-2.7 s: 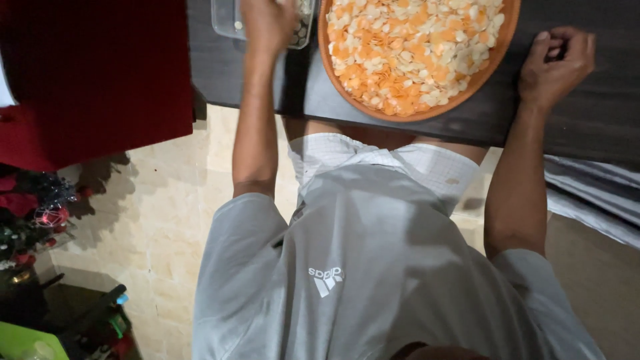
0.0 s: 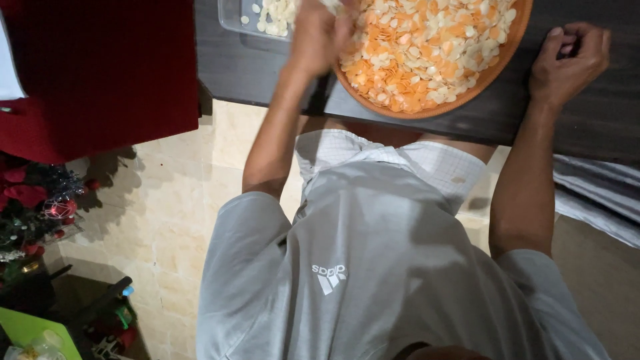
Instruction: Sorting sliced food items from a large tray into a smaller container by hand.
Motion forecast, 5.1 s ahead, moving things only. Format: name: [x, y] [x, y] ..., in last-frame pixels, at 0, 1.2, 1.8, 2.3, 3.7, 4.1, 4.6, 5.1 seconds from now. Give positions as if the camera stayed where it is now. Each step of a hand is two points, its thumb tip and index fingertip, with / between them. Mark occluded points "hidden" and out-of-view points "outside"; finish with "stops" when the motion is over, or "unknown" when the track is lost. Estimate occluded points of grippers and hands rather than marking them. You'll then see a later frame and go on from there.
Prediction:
left hand: [368, 16]/[364, 25] [267, 1]/outside [372, 62]/[371, 60] [376, 55]/[369, 68] [292, 2]/[292, 12] [382, 45]/[362, 63] [368, 15]/[360, 34] [379, 10]/[360, 28]

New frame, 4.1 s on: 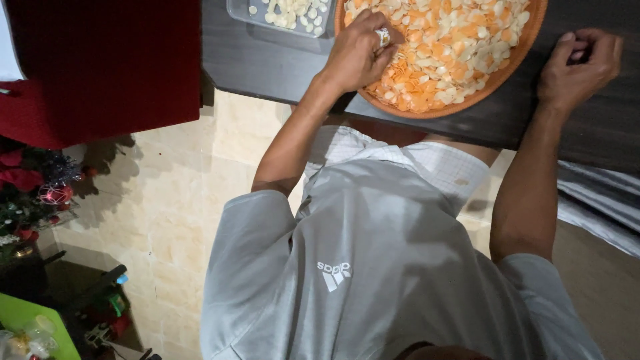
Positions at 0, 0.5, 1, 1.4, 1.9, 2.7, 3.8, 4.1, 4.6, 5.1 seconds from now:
left hand: [394, 44]/[372, 62] [381, 13]/[372, 32] [393, 8]/[373, 26] outside outside outside outside outside outside outside

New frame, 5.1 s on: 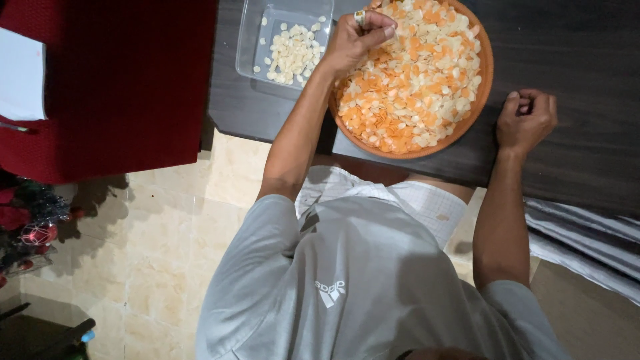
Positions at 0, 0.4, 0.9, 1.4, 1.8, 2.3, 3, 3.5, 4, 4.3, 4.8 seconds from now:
small pale food slice: [392, 30] [338, 30] hidden hidden hidden hidden hidden hidden hidden hidden hidden
left hand: [392, 32]/[393, 29] [332, 24]/[337, 23] [326, 30]/[332, 23] [385, 33]/[390, 38] [378, 41]/[386, 37] [390, 35]/[387, 35] [302, 43]/[311, 48] [387, 57]/[387, 61] [371, 55]/[376, 58] [285, 48]/[291, 47] [377, 37]/[376, 38]

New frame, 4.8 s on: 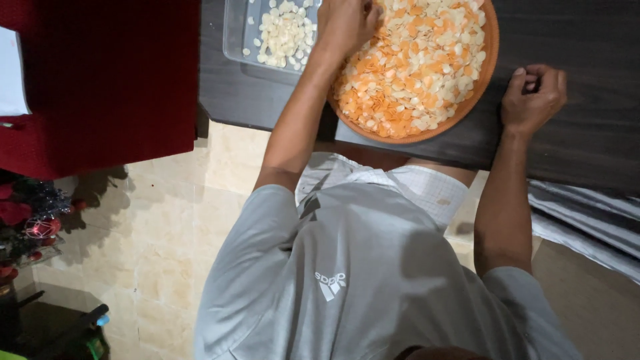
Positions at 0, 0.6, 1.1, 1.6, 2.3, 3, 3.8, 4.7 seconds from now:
large pale food slice: hidden [385, 14] outside stops
left hand: [375, 11]/[373, 12] [384, 9]/[377, 18] [294, 15]/[294, 23] [273, 30]/[280, 21] outside/[340, 2] outside outside [262, 27]/[265, 16]

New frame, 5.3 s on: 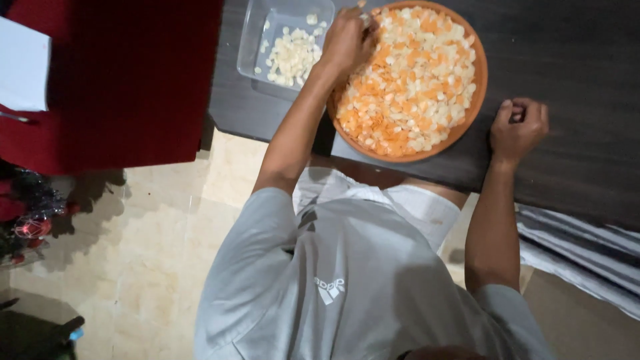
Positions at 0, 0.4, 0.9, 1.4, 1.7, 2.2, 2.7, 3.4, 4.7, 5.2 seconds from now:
left hand: [369, 32]/[369, 38] [378, 24]/[384, 7] [383, 27]/[379, 38] [301, 39]/[304, 43] [285, 48]/[284, 56] [374, 31]/[374, 35] [408, 19]/[403, 29] [371, 34]/[381, 23] [317, 98]/[321, 92] [319, 110]/[320, 99]
right hand: [511, 103]/[513, 104] [510, 101]/[511, 104] [512, 102]/[513, 104] [515, 102]/[516, 104] [515, 101]/[516, 105] [512, 103]/[513, 105] [512, 101]/[515, 103] [512, 103]/[514, 103] [497, 68]/[497, 66] [426, 44]/[435, 38]

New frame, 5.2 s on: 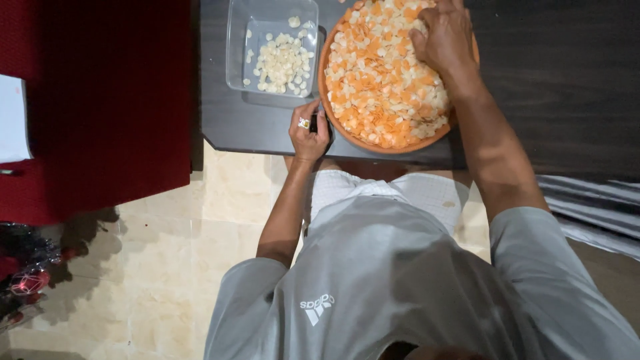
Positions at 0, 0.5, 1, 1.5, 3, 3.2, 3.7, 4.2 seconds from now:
right hand: [414, 31]/[421, 23] [413, 27]/[413, 31] [307, 63]/[299, 57] [432, 29]/[428, 29] [316, 46]/[316, 40] [297, 46]/[289, 42] [335, 53]/[329, 47] [438, 15]/[443, 27]

